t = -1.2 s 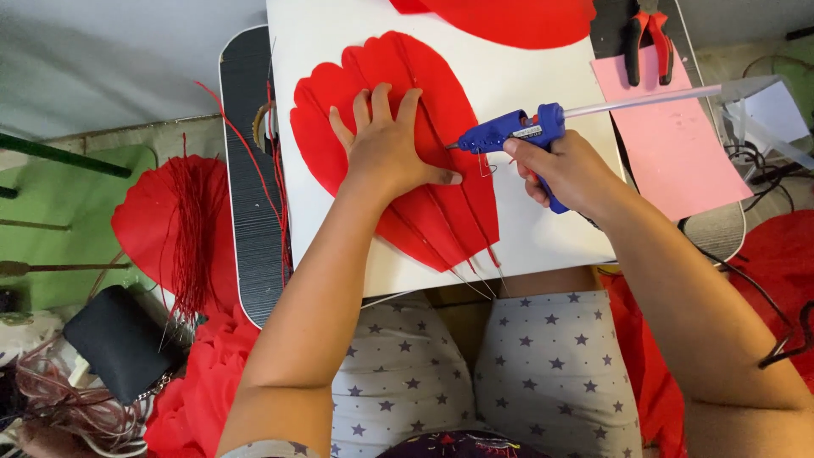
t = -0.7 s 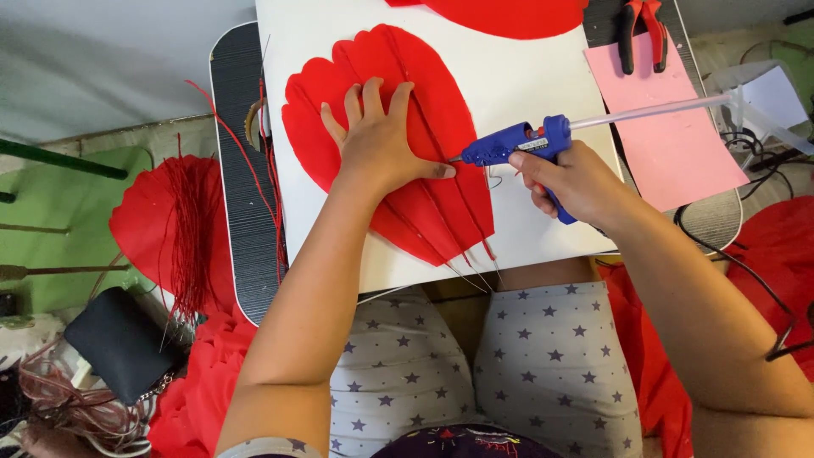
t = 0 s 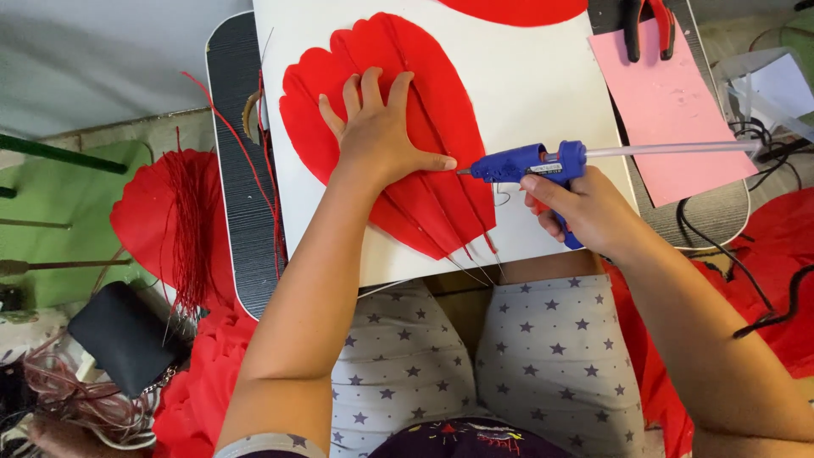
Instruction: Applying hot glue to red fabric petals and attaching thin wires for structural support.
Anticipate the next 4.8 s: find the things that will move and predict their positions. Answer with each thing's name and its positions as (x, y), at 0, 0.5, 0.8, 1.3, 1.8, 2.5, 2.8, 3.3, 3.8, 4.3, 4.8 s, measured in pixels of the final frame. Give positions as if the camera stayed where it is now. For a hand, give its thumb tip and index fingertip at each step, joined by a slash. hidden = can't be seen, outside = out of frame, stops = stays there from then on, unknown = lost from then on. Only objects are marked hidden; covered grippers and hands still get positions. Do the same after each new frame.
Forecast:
blue hot glue gun: (541, 164) (549, 180) (557, 194) (569, 218) (545, 277) (645, 161) stops
right hand: (529, 179)/(536, 205) (536, 194)/(548, 223) (545, 209)/(559, 241) (557, 234)/(577, 268) (542, 292)/(562, 269) (655, 202)/(678, 149) (496, 250)/(495, 242) (491, 255)/(484, 241) (498, 260)/(482, 227) (480, 211)/(474, 203) (488, 211)/(472, 199)

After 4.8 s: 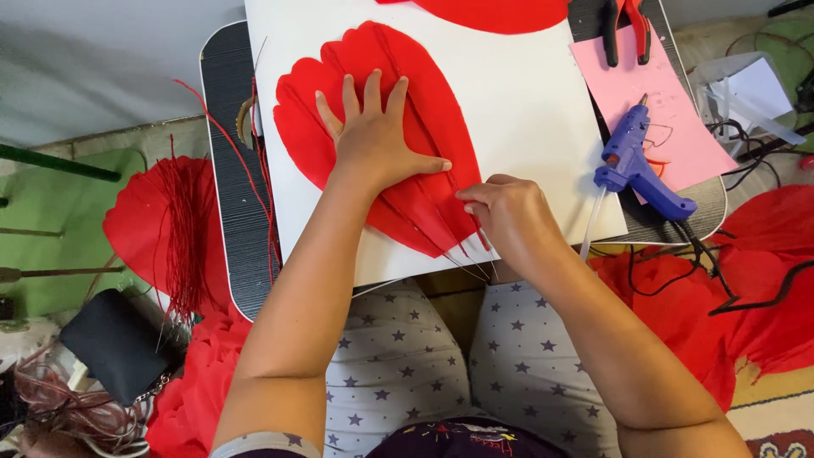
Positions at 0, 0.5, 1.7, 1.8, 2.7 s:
left hand: (446, 168)/(400, 83) (443, 167)/(404, 76) (442, 154)/(409, 95) (442, 152)/(408, 93) (435, 145)/(402, 94)
right hand: (478, 207)/(462, 196) (477, 203)/(465, 197) (434, 129)/(433, 128) (434, 132)/(434, 134) (383, 46)/(386, 29)

